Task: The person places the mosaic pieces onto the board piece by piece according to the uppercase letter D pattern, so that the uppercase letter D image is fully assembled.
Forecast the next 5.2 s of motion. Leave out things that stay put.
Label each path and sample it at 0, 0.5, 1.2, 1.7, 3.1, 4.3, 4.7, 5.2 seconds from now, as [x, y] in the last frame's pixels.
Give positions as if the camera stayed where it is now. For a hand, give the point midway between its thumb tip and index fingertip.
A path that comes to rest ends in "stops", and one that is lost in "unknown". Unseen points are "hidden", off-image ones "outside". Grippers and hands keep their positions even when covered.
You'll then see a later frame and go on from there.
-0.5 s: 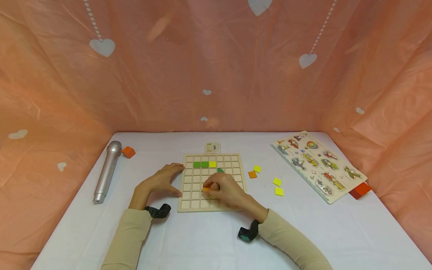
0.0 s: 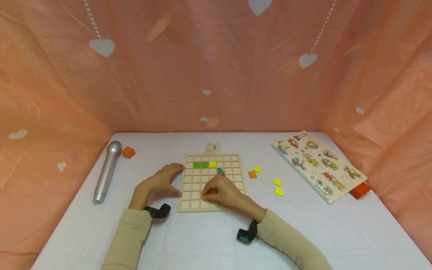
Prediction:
orange square tile: [252, 175] [252, 175] [252, 175] [252, 175] [252, 174] [195, 193] stops
right hand: [200, 198] [201, 197] [223, 176] [246, 174] [247, 175] [192, 195] stops

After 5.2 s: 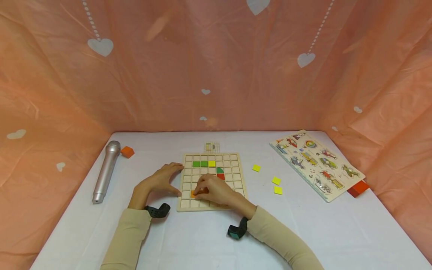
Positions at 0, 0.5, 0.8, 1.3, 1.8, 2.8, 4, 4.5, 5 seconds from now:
yellow square tile: [256, 168] [256, 168] [256, 168] [256, 168] [255, 167] [207, 173] [195, 187] stops
right hand: [191, 197] [214, 168] [233, 163] [249, 164] [250, 167] [202, 173] [192, 187] [193, 188] [195, 184]

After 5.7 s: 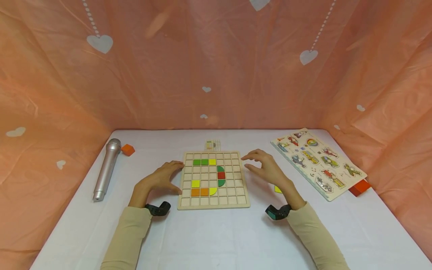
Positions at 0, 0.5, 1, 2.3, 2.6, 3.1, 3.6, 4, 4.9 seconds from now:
yellow square tile: [277, 179] [277, 179] [277, 179] [246, 165] [226, 164] [203, 167] [199, 175] stops
right hand: [241, 163] [264, 165] [276, 172] [243, 166] [223, 165] [200, 168] [197, 175] [193, 177] [207, 169]

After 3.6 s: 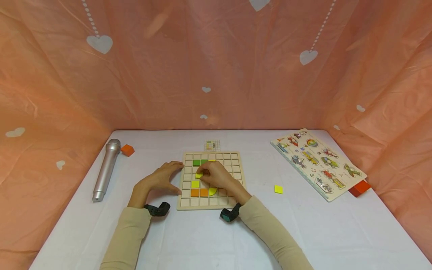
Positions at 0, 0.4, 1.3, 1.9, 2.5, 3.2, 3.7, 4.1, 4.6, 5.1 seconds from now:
yellow square tile: [279, 190] [279, 190] [279, 190] [279, 190] [279, 190] [278, 186] [257, 175] [228, 167] [203, 163] [196, 169]
right hand: [196, 176] [193, 177] [206, 170] [248, 168] [274, 186] [275, 188] [255, 177] [225, 168] [201, 165] [192, 169]

